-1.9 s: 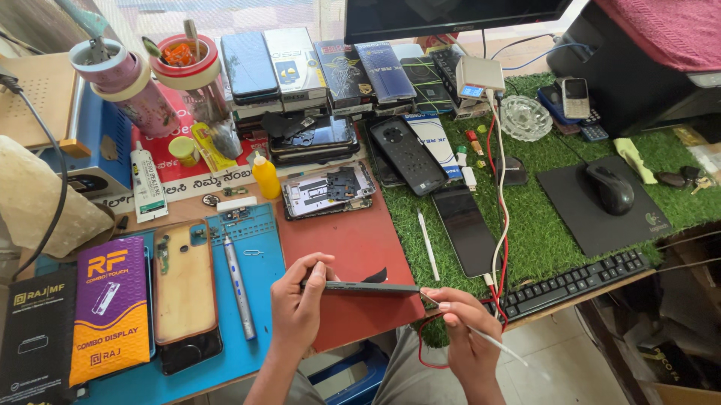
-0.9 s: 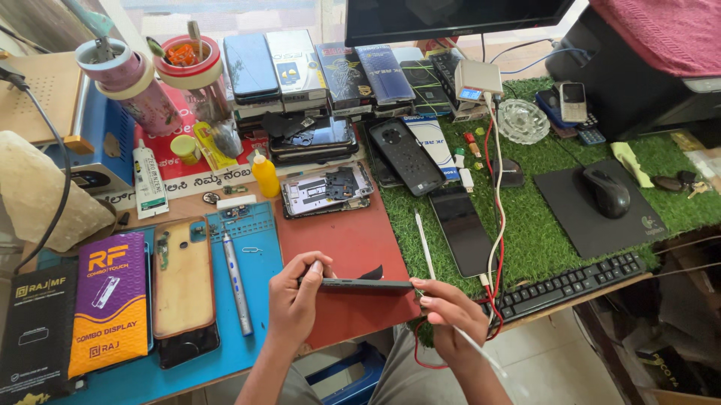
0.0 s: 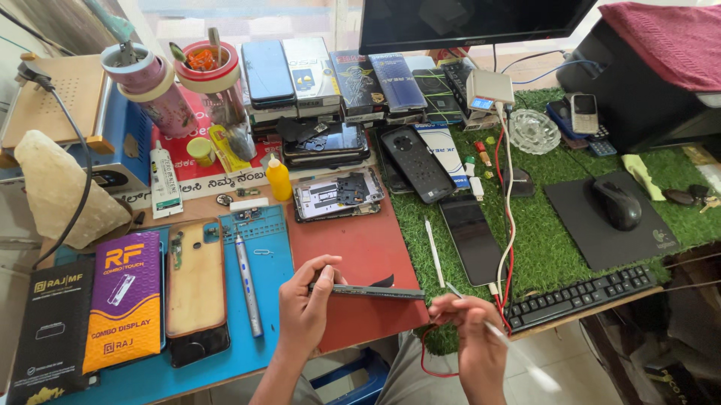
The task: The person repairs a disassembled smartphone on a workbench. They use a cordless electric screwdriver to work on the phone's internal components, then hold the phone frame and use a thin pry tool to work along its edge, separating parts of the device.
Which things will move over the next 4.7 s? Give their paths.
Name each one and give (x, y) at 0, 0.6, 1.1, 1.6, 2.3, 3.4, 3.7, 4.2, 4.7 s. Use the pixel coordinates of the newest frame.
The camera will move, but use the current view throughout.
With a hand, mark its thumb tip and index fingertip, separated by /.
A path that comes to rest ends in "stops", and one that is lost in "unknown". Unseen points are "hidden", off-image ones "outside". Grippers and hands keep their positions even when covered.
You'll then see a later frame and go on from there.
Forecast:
thin metal pry tool: (496, 332) (439, 338) (421, 343) (422, 348) (449, 341) (516, 318) (504, 299) (495, 303) (493, 312)
left hand: (328, 272)/(339, 262) (329, 273)/(342, 266) (331, 247)/(339, 242) (338, 253)/(336, 242) (349, 262)/(347, 248) (351, 280)/(374, 286) (376, 285)/(379, 279) (375, 276)/(379, 260) (371, 275)/(381, 262)
right hand: (475, 315)/(453, 305) (406, 314)/(414, 295) (391, 334)/(411, 323) (378, 349)/(412, 321) (411, 319)/(430, 300) (462, 298)/(449, 278) (460, 297)/(458, 285) (452, 299)/(451, 286) (450, 301)/(447, 288)

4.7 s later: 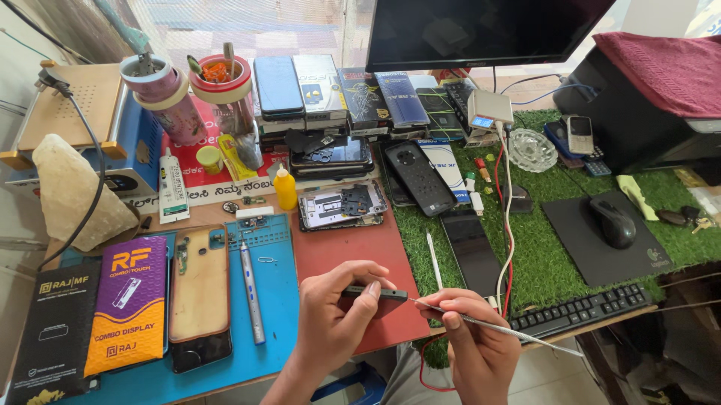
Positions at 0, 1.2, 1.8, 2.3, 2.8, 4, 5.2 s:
disassembled smartphone frame: (379, 295) (381, 296) (380, 296) (379, 295) (376, 295) (378, 295) (359, 335)
thin metal pry tool: (493, 327) (496, 333) (495, 337) (460, 360) (463, 354) (473, 356) (393, 349)
left hand: (371, 286)/(382, 273) (375, 286)/(383, 274) (377, 287)/(384, 273) (375, 287)/(381, 282) (372, 286)/(379, 279) (370, 286)/(379, 283) (351, 327)/(361, 324)
right hand: (450, 315)/(447, 302) (449, 320)/(445, 307) (446, 321)/(446, 308) (425, 320)/(430, 316) (415, 321)/(420, 311) (430, 320)/(435, 314) (358, 337)/(363, 321)

